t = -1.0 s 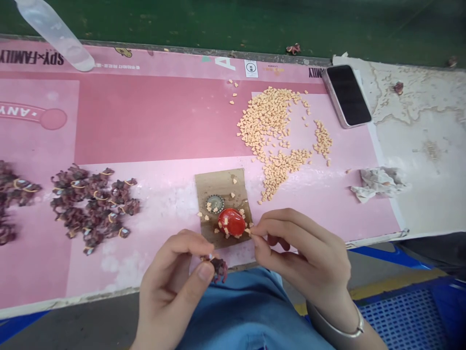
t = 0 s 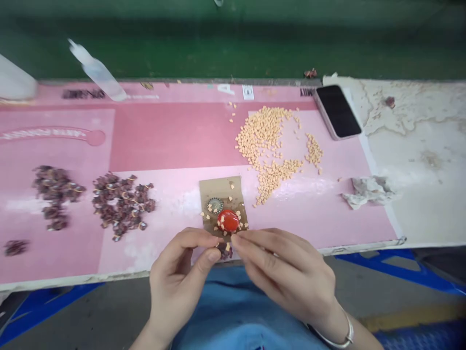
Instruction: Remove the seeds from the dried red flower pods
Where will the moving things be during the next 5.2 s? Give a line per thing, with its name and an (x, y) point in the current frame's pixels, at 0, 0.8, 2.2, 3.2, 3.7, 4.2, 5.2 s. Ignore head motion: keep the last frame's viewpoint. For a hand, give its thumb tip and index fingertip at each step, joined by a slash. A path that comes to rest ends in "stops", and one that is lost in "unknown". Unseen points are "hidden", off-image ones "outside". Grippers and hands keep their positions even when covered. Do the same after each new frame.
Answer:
dried dark red flower pod: (224, 249) (169, 65) (270, 55) stops
dried dark red flower pod: hidden hidden (174, 209) (205, 230) (230, 267) (221, 261) (203, 249)
small pale yellow seed: hidden hidden hidden hidden (241, 259) (234, 260) (242, 228)
left hand: (217, 247)/(217, 245) (177, 55)/(166, 50) (173, 210)/(171, 204) (193, 230)/(194, 226) (243, 260)/(248, 268) (224, 255)/(230, 271) (202, 247)/(197, 242)
right hand: (255, 250)/(231, 247) (318, 181)/(300, 178) (269, 199)/(262, 205) (272, 206)/(263, 215) (246, 264)/(245, 284) (238, 253)/(230, 267) (252, 226)/(236, 232)

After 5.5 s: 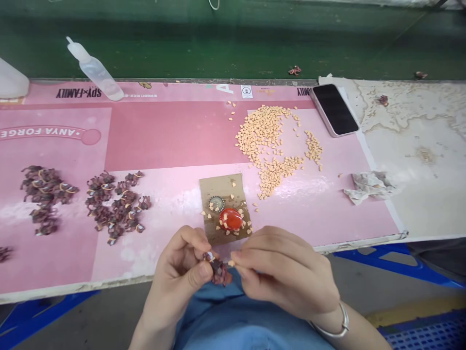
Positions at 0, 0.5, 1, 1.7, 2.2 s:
dried dark red flower pod: (218, 269) (218, 261) (148, 150) (301, 67) (301, 67)
left hand: (209, 262)/(207, 255) (221, 255)/(211, 251) (144, 137)/(125, 133) (167, 75)/(159, 71) (142, 193)/(147, 188)
right hand: (236, 252)/(230, 268) (234, 270)/(220, 258) (268, 206)/(262, 209) (270, 205)/(264, 216) (271, 209)/(260, 210)

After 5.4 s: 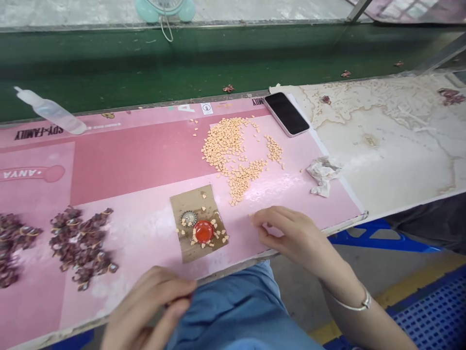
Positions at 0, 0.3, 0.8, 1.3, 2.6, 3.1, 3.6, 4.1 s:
dried dark red flower pod: hidden hidden hidden (190, 281) (175, 268) (171, 264) (183, 267) (186, 264)
small pale yellow seed: hidden (213, 264) (202, 270) (221, 239) (222, 219) (223, 220) (221, 225) (220, 228)
right hand: (262, 223)/(254, 234) (220, 263)/(223, 278) (209, 259)/(204, 268) (226, 236)/(220, 247) (228, 217)/(224, 224) (228, 218)/(223, 225) (226, 222)/(222, 232) (225, 225)/(222, 234)

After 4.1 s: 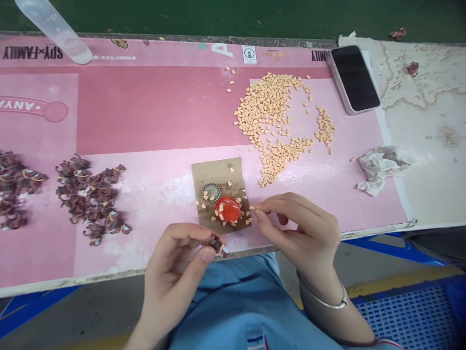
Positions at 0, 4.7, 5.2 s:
dried dark red flower pod: (215, 244) (258, 24) (258, 24)
right hand: (258, 206)/(254, 215) (258, 200)/(252, 208) (261, 199)/(258, 207)

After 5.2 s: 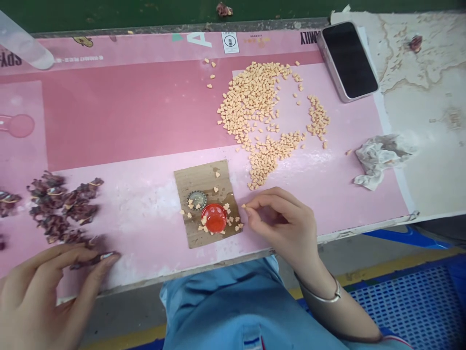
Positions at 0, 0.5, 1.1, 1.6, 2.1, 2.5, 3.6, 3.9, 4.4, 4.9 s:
dried dark red flower pod: hidden (165, 270) (204, 265) (204, 252) hidden (115, 2) outside stops
dried dark red flower pod: hidden (102, 246) (102, 246) (102, 246) (102, 246) (102, 246) (102, 246) (104, 245) (102, 250) (103, 256)
small pale yellow seed: (244, 206) (238, 245) (201, 288) hidden hidden hidden hidden hidden hidden hidden
right hand: (249, 204)/(246, 213) (243, 238)/(241, 257) (217, 261)/(207, 299) (223, 278)/(200, 276) (269, 188)/(261, 191) (256, 181)/(254, 189) (269, 181)/(267, 189) (270, 181)/(265, 188) (263, 199)/(257, 203) (259, 204)/(253, 213)

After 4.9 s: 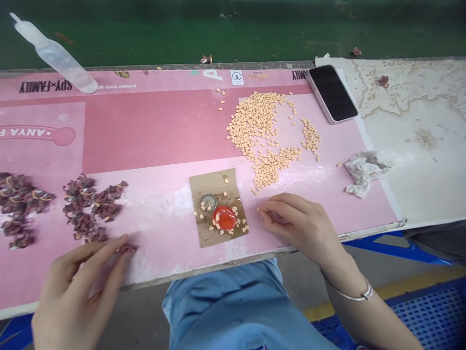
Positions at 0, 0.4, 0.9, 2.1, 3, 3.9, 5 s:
dried dark red flower pod: (127, 249) (133, 248) (138, 254) (197, 255) (196, 266) (203, 267) (197, 255)
small pale yellow seed: (258, 210) (243, 208) (246, 209) (239, 220) (221, 232) (227, 275) (203, 264)
left hand: (123, 252)/(122, 231) (125, 255)/(131, 244) (143, 255)/(139, 255) (186, 252)/(197, 259) (186, 256)/(190, 278) (207, 266)/(196, 258) (196, 259)/(204, 280)
right hand: (264, 207)/(259, 216) (252, 207)/(245, 215) (253, 208)/(249, 217) (248, 214)/(243, 227) (228, 224)/(220, 246) (228, 260)/(224, 281) (213, 259)/(202, 273)

